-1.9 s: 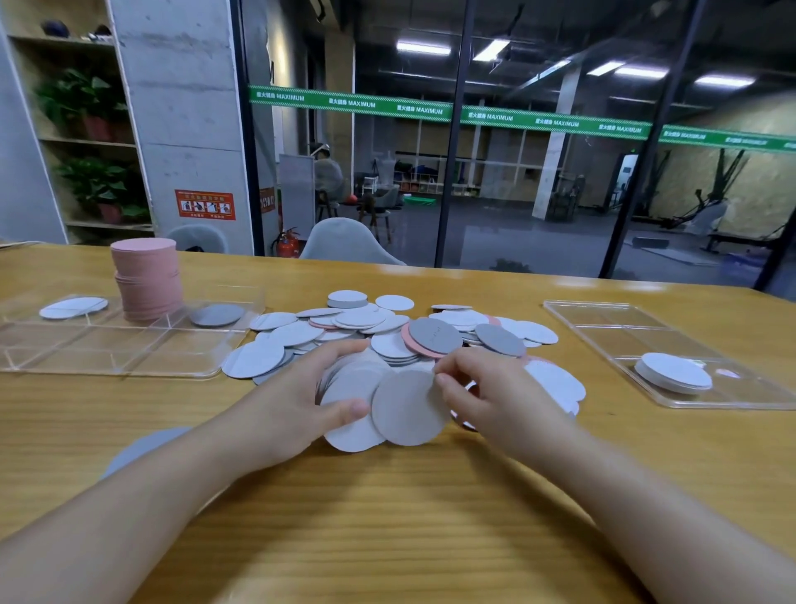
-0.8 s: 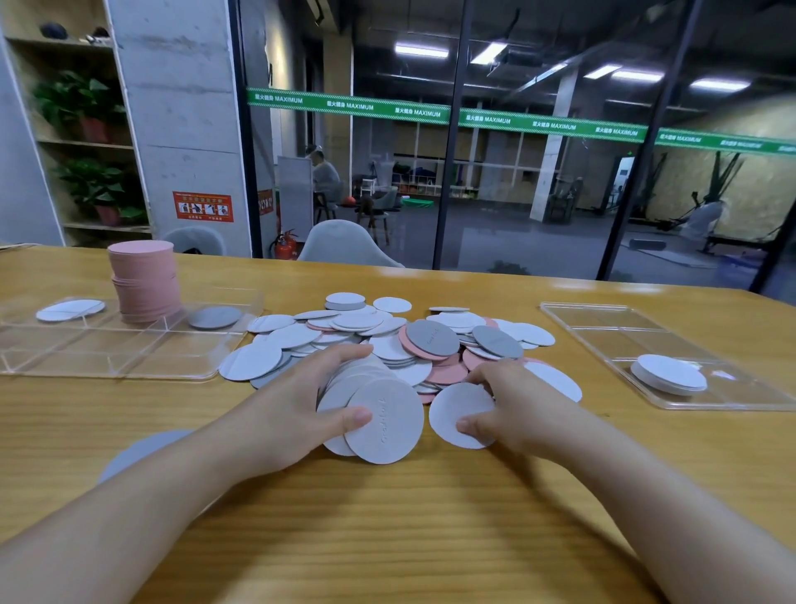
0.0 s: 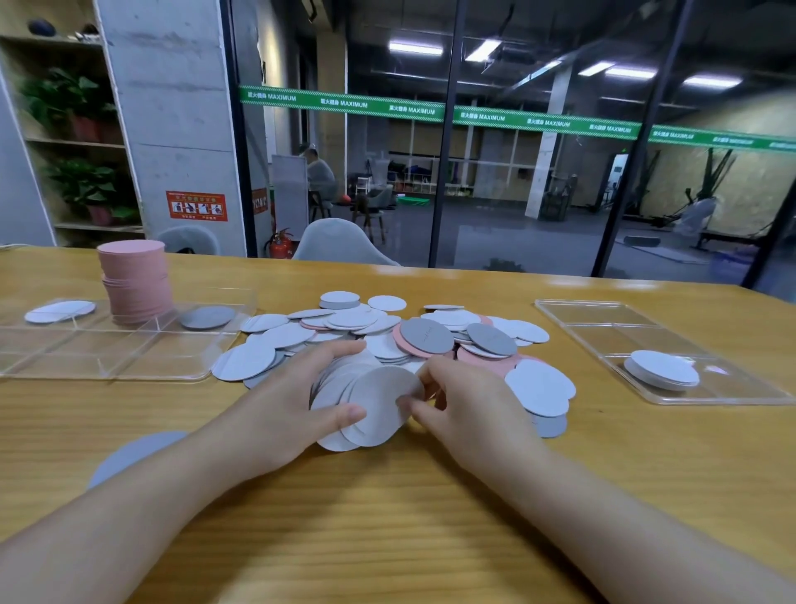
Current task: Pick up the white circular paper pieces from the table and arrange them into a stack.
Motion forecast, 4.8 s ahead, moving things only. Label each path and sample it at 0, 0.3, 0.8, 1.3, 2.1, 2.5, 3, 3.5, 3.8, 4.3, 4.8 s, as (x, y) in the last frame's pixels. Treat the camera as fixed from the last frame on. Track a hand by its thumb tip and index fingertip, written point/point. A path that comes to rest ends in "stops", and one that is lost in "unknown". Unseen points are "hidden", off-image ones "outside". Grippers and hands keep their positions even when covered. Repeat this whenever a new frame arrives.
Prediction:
stack of white paper discs: (350, 399) (367, 390) (389, 400) (434, 394) (429, 384) (429, 390) (429, 391) (430, 390) (430, 390) (427, 389) (415, 384)
white paper disc: (383, 403) (383, 410) (394, 422) (440, 413) hidden hidden hidden hidden hidden hidden hidden
white paper disc: (537, 391) (537, 391) (536, 391) (534, 391) (455, 394) (460, 398) (460, 404) (462, 405) (464, 405) (462, 404) (441, 395)
pair of white paper discs: (549, 377) (549, 377) (549, 377) (549, 377) (549, 377) (542, 374) (544, 380) (536, 380) (543, 382) (539, 367) (497, 368)
gray paper disc with writing: (545, 423) (545, 423) (545, 423) (545, 423) (537, 415) (534, 411) (559, 455) stops
left hand: (367, 407)/(373, 344) (374, 401)/(380, 330) (386, 412)/(396, 333) (438, 395)/(434, 330) (439, 384)/(419, 323) (439, 390)/(422, 325) (439, 392)/(426, 326) (438, 392)/(425, 326) (438, 391)/(423, 322) (437, 389)/(417, 321) (422, 377)/(404, 315)
right hand: (398, 391)/(415, 390) (383, 413)/(393, 344) (478, 376)/(453, 355) (511, 410)/(538, 362) (432, 434)/(448, 360) (521, 379)/(533, 350) (516, 398)/(548, 373) (521, 400)/(546, 381) (529, 406)/(549, 390) (529, 351)/(540, 338) (502, 359)/(503, 353)

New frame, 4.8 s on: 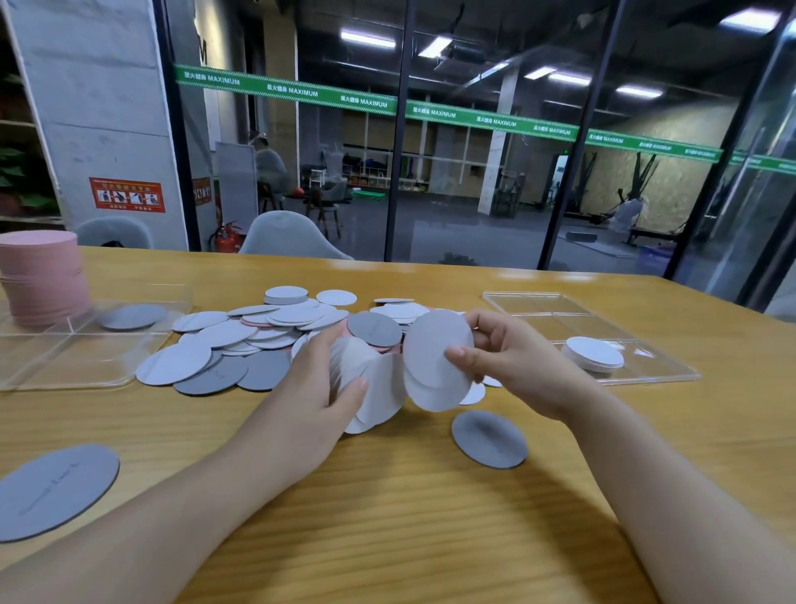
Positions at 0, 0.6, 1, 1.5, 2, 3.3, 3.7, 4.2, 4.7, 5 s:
pair of white paper discs: (438, 359) (389, 385) (375, 398) (376, 399) (377, 400) hidden hidden hidden hidden hidden
white paper disc: hidden (489, 367) (487, 368) (484, 369) (479, 373) (382, 399) (381, 401) (381, 400) hidden hidden
white paper disc: (470, 394) (470, 394) (470, 394) (470, 394) (470, 394) (442, 395) (441, 383) (442, 383) (399, 392) (378, 400)
left hand: (365, 371)/(347, 309) (377, 391)/(354, 312) stops
right hand: (445, 350)/(446, 344) (383, 389)/(386, 348) (437, 341)/(424, 329) (466, 376)/(493, 339) (474, 351)/(477, 348) (441, 406)/(457, 383) (453, 370)/(470, 388) (454, 360)/(440, 361) (411, 371)/(421, 378) (384, 387)/(396, 350)

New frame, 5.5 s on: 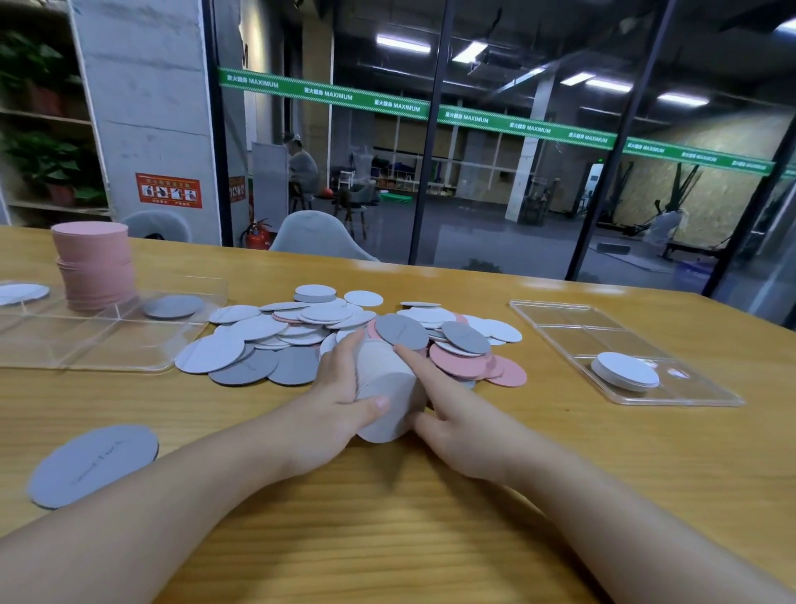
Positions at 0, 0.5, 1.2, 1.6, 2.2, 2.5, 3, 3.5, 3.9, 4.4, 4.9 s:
stack of white paper discs: (383, 387) (315, 375) (287, 368) (284, 367) (228, 340) (230, 341) (231, 343) (237, 344) (237, 344) (234, 344) (242, 346)
white paper disc: (387, 407) (320, 389) (290, 382) (287, 380) (235, 345) hidden hidden hidden hidden hidden hidden
white paper disc: (351, 319) (351, 319) (305, 307) (300, 300) (287, 319) (245, 318) (233, 343) (234, 346) (233, 345) hidden hidden
white paper disc: hidden hidden hidden hidden hidden hidden hidden (338, 321) (330, 305) (279, 325) (263, 354)
left hand: (389, 389)/(370, 317) (319, 373)/(312, 312) (292, 364)/(287, 305) (299, 364)/(289, 308) (231, 327)/(200, 282) (244, 334)/(210, 280) (249, 344)/(211, 276) (247, 340)/(212, 277) (248, 341)/(213, 279) (250, 341)/(213, 278) (253, 347)/(218, 280)
right hand: (414, 409)/(392, 337) (348, 378)/(345, 332) (306, 321)/(321, 292) (322, 306)/(321, 305) (314, 305)/(313, 306) (279, 305)/(286, 309) (267, 327)/(280, 326) (322, 326)/(342, 318) (344, 298)/(336, 299) (289, 313)/(296, 314) (326, 328)/(322, 316)

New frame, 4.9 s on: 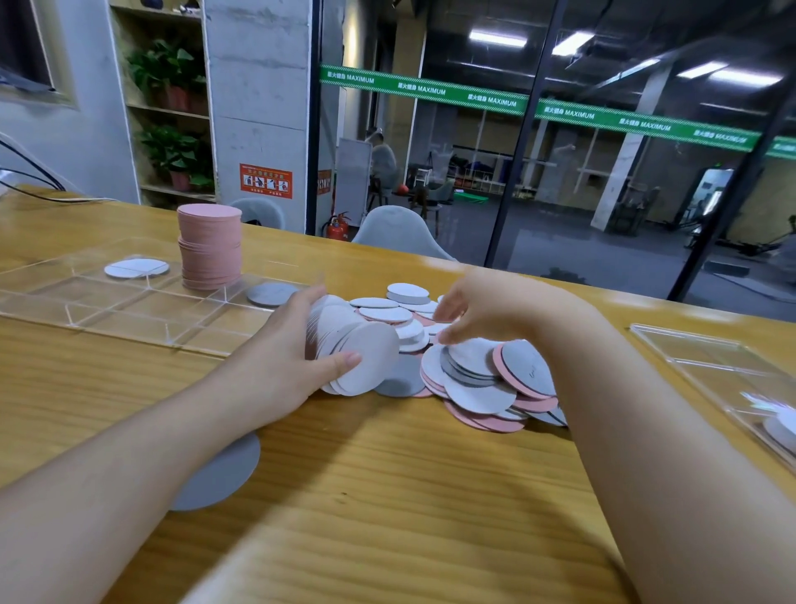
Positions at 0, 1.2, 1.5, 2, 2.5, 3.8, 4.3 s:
stack of white paper discs: (347, 347) (347, 346) (347, 348) (333, 347) (324, 342) (328, 344) (333, 349)
white paper disc: (475, 355) (408, 366) (367, 359) (349, 357) (338, 352) hidden hidden
white paper disc: hidden hidden hidden (402, 331) (393, 328) (355, 353) (349, 361)
left hand: (360, 351)/(328, 273) (360, 346)/(330, 274) (364, 356)/(329, 273) (344, 347)/(319, 275) (337, 340)/(302, 269) (346, 346)/(310, 271) (342, 353)/(318, 273)
right hand: (435, 337)/(428, 322) (396, 334)/(406, 333) (392, 334)/(392, 344) (384, 346)/(400, 331) (414, 359)/(408, 348) (374, 329)/(385, 343) (412, 317)/(410, 325)

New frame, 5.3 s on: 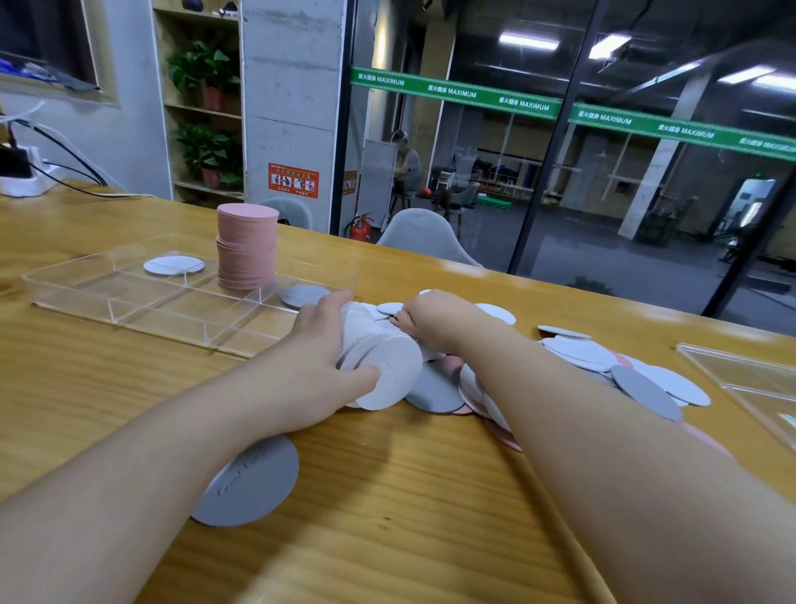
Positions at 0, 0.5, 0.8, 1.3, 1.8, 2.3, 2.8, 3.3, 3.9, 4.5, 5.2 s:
stack of white paper discs: (373, 359) (373, 360) (375, 359) (376, 359) (378, 362) (380, 363) (406, 398) (397, 401) (405, 400) stops
small bunch of white paper discs: (397, 311) (408, 310) (429, 296) (463, 342) (410, 374) (388, 387) (409, 421) (395, 426) hidden hidden hidden
white paper disc: hidden hidden (545, 419) (545, 419) (545, 419) (545, 419) (545, 419) (545, 419) (514, 416) (519, 411) (471, 429)
left hand: (381, 362)/(356, 278) (383, 360)/(358, 279) (382, 360)/(358, 280) (385, 365)/(363, 277) (402, 388)/(364, 284) (396, 400)/(385, 287) (412, 439)/(422, 304) (408, 419)/(414, 324) (412, 422)/(417, 324) (418, 424)/(445, 335) (435, 427)/(450, 337)
right hand: (398, 315)/(414, 330) (431, 316)/(413, 331) (460, 297)/(448, 299) (470, 343)/(466, 338) (413, 366)/(404, 320) (401, 346)/(396, 291) (413, 342)/(396, 322) (417, 336)/(396, 344) (484, 415)/(501, 395) (498, 405)/(527, 409) (488, 387)/(497, 411)

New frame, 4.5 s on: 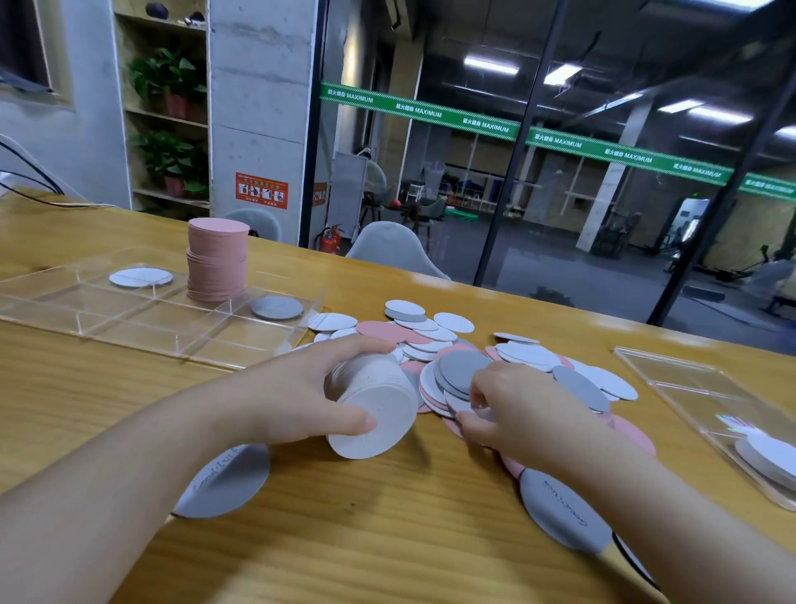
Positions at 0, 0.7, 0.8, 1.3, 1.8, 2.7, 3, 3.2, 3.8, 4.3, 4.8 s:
stack of white paper discs: (371, 405) (369, 401) (375, 401) (363, 409) (297, 336) (276, 321) (275, 321) (280, 320) (258, 297) (258, 306) (261, 309)
white paper disc: (465, 405) (416, 414) (391, 421) (369, 424) (308, 341) (287, 325) (285, 324) hidden hidden hidden hidden
white paper disc: hidden hidden hidden hidden (372, 357) (357, 332) (337, 330) (305, 335) (279, 307) (276, 313) (276, 317)
white paper disc: hidden hidden hidden hidden hidden (314, 370) (314, 370) (314, 370) (311, 367) (305, 357) (340, 340)
left hand: (379, 420)/(404, 341) (394, 422)/(406, 342) (391, 427)/(406, 346) (371, 430)/(399, 347) (307, 342)/(319, 280) (288, 313)/(277, 265) (291, 312)/(275, 261) (296, 306)/(279, 257) (274, 280)/(241, 234) (274, 287)/(239, 241) (276, 291)/(244, 244)
right hand: (452, 403)/(478, 406) (439, 385)/(446, 405) (423, 404)/(429, 422) (431, 364)/(428, 371) (370, 344)/(370, 324) (372, 305)/(363, 319) (360, 303)/(356, 320) (335, 311)/(338, 334) (312, 370)/(325, 344) (319, 367)/(330, 382) (376, 332)/(355, 317)

